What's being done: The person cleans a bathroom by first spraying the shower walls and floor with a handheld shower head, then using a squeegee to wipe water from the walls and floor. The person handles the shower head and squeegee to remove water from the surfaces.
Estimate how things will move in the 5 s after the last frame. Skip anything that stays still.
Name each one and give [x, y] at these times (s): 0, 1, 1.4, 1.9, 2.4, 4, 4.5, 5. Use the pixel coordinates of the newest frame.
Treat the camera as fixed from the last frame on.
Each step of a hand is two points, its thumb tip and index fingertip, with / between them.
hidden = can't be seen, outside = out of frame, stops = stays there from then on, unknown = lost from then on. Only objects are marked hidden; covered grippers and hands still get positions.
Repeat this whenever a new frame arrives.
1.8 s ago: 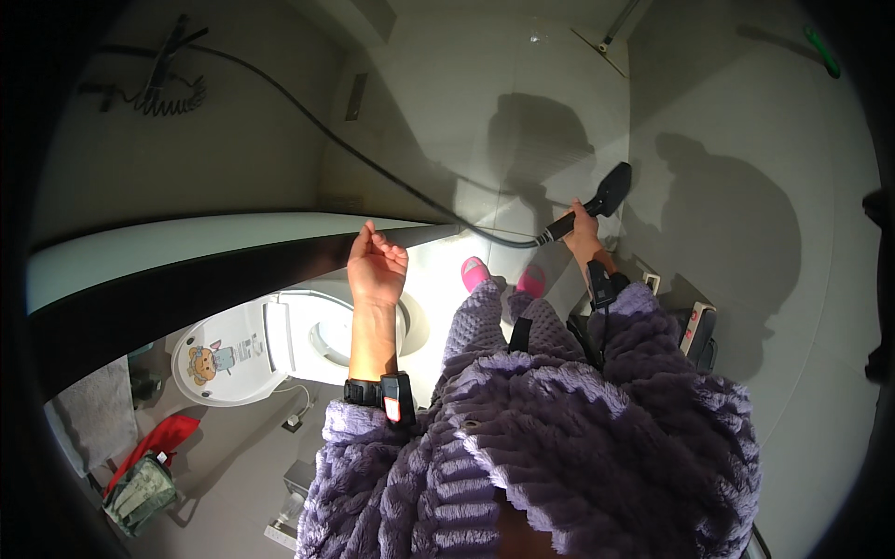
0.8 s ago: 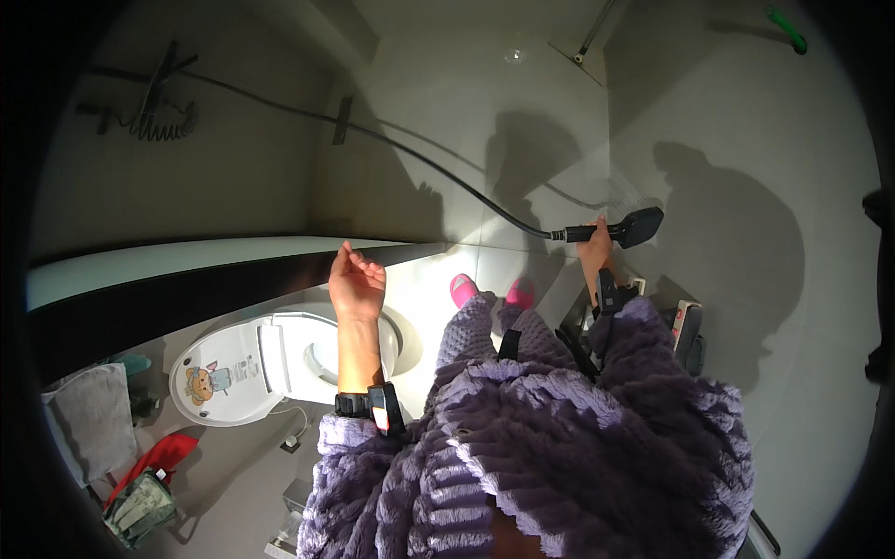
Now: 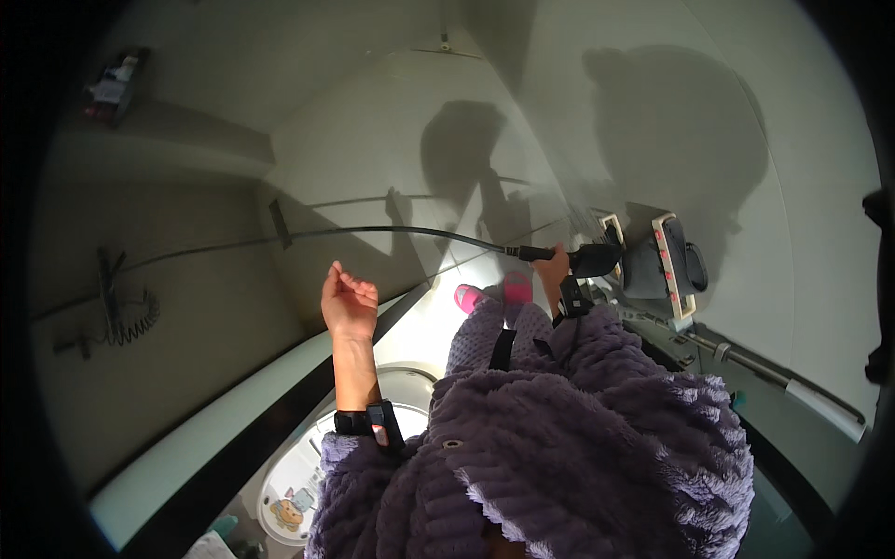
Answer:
black handheld shower head: [582, 259] [583, 183] [574, 130] [555, 89] [514, 67] [389, 35] [359, 46] [229, 206]
left hand: [331, 271]/[336, 268] [329, 275]/[332, 270] [316, 268]/[320, 264] [297, 283]/[300, 279] [293, 303]/[295, 299] [380, 359]/[382, 355] stops
right hand: [533, 255]/[547, 254] [554, 169]/[551, 176] [540, 119]/[538, 127] [517, 92]/[523, 98] [477, 82]/[492, 82] [378, 84]/[386, 73] [355, 103]/[367, 87] [290, 233]/[287, 194]

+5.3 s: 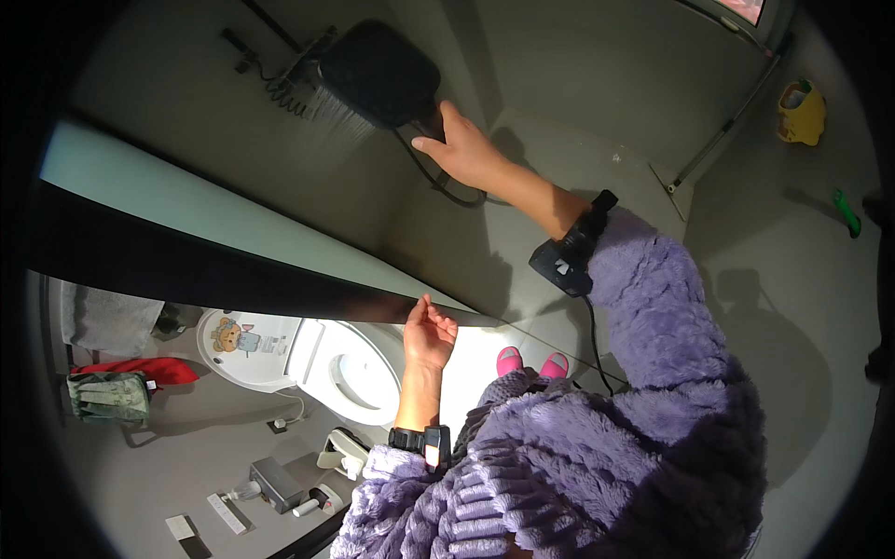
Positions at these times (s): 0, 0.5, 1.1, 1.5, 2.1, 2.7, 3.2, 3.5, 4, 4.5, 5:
black handheld shower head: [387, 84] [326, 86] outside outside [267, 37] [269, 31] [238, 68] [283, 46] [354, 86] [379, 113] [577, 158]
left hand: [422, 299]/[427, 298] [421, 304]/[428, 301] [411, 296]/[419, 294] [410, 284]/[415, 282] [405, 274]/[410, 270] stops
right hand: [417, 141]/[439, 122] [363, 129]/[386, 107] [339, 24]/[367, 6] [346, 8]/outside [299, 69]/[320, 48] [297, 73]/[317, 56] [287, 105]/[304, 86] [318, 90]/[336, 72] [386, 128]/[402, 112] [392, 162]/[406, 142] [542, 187]/[555, 185]

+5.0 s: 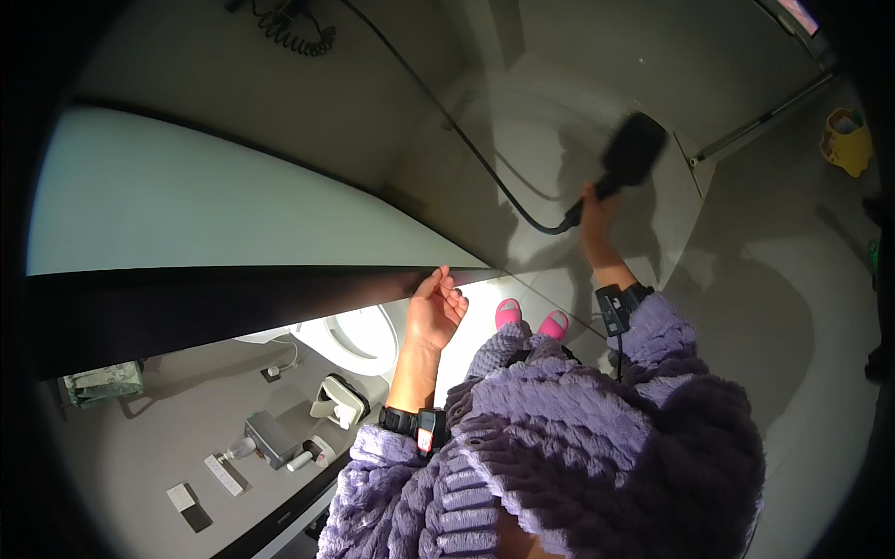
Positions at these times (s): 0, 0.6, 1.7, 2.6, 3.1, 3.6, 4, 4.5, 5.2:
black handheld shower head: [625, 161] [704, 312] [667, 360] [669, 363] [672, 357] [669, 344] [672, 360] [675, 355] [647, 368]
left hand: [437, 271]/[443, 269] [445, 264]/[451, 262] [469, 259]/[476, 260] [487, 254]/[495, 255] [483, 257]/[491, 258] [478, 251]/[485, 253] [477, 251]/[485, 252] stops
right hand: [585, 183]/[597, 181] [687, 288]/[679, 289] [670, 330]/[663, 326] [664, 342]/[658, 340] [663, 335]/[658, 335] [657, 320]/[651, 320] [669, 339]/[662, 334] [675, 336]/[670, 329] [627, 331]/[627, 336]

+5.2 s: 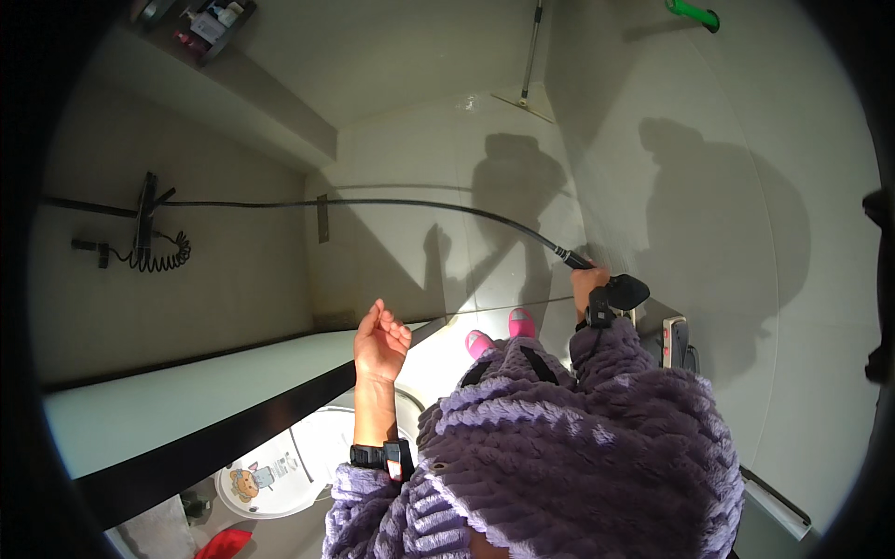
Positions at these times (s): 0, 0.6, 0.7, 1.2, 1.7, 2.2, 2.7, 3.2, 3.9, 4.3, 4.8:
black handheld shower head: [615, 286] [607, 293] [604, 285] [613, 257] [610, 235] [617, 235] [617, 220] [574, 199] [555, 231] [579, 237] [625, 268]
left hand: [375, 308]/[380, 304] [381, 300]/[386, 296] [380, 299]/[386, 295] [372, 307]/[377, 303] [370, 310]/[375, 306] [366, 313]/[371, 309] [366, 310]/[370, 305] [358, 321]/[362, 316] [358, 318]/[361, 314] [358, 320]/[362, 315] [364, 310]/[369, 307]
right hand: [574, 274]/[578, 278] [586, 279]/[582, 282] [584, 273]/[580, 277] [595, 245]/[590, 247] [587, 229]/[581, 233] [599, 224]/[591, 228] [598, 213]/[589, 218] [554, 205]/[550, 212] [529, 241]/[527, 245] [537, 263]/[545, 254] [590, 260]/[585, 266]

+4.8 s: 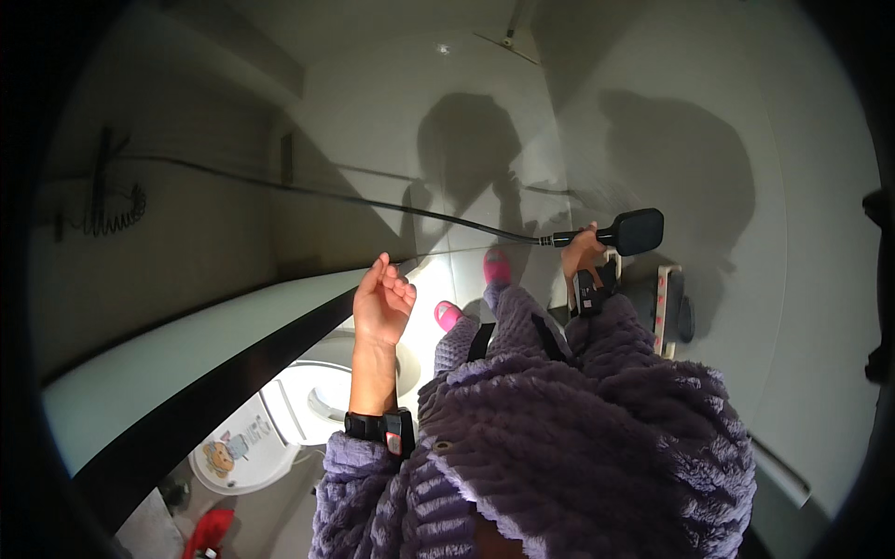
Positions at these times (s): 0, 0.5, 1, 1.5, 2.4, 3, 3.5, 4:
black handheld shower head: [624, 233] [562, 273] [602, 291] [561, 295] [447, 163] [390, 74] [376, 60] [396, 65]
left hand: [378, 261]/[385, 258] [411, 272]/[417, 272] [399, 270]/[405, 269] [400, 265]/[407, 264] [334, 215]/[338, 209] [291, 153]/[297, 148] [170, 180]/[150, 156] [194, 190]/[184, 166]
right hand: [591, 221]/[585, 225] [534, 266]/[532, 270] [575, 276]/[574, 286] [538, 283]/[536, 288] [423, 181]/[426, 186] [369, 113]/[381, 106] [376, 105]/[391, 84] [402, 112]/[418, 87]

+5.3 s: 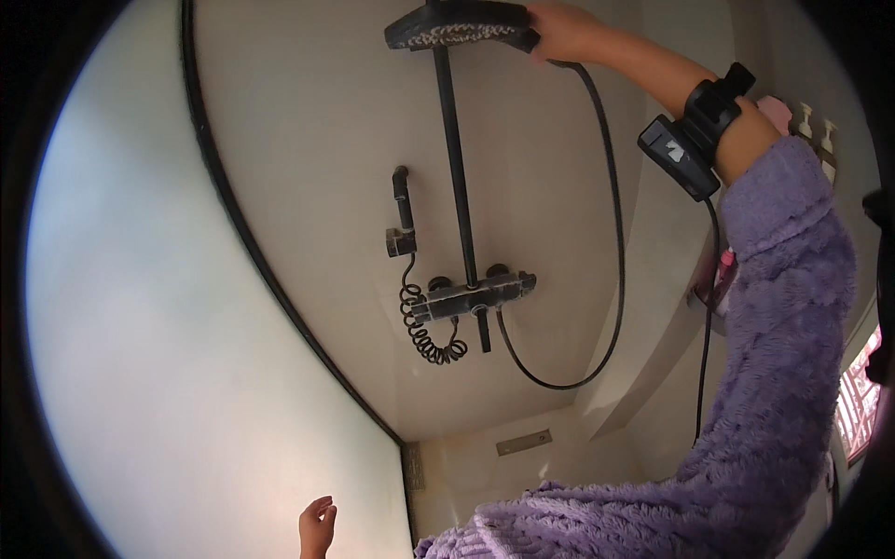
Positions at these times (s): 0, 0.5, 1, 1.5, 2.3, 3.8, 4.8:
black handheld shower head: [473, 25] [454, 4] [468, 18] [476, 19] [472, 30] hidden hidden
left hand: [333, 509]/[329, 500] [336, 510]/[332, 502] [345, 519]/[343, 512] [350, 518]/[348, 510] [376, 487]/[374, 478] unknown
right hand: [540, 50]/[534, 36] [458, 11]/outside [472, 20]/outside [479, 12]/outside [485, 36]/[487, 14] unknown

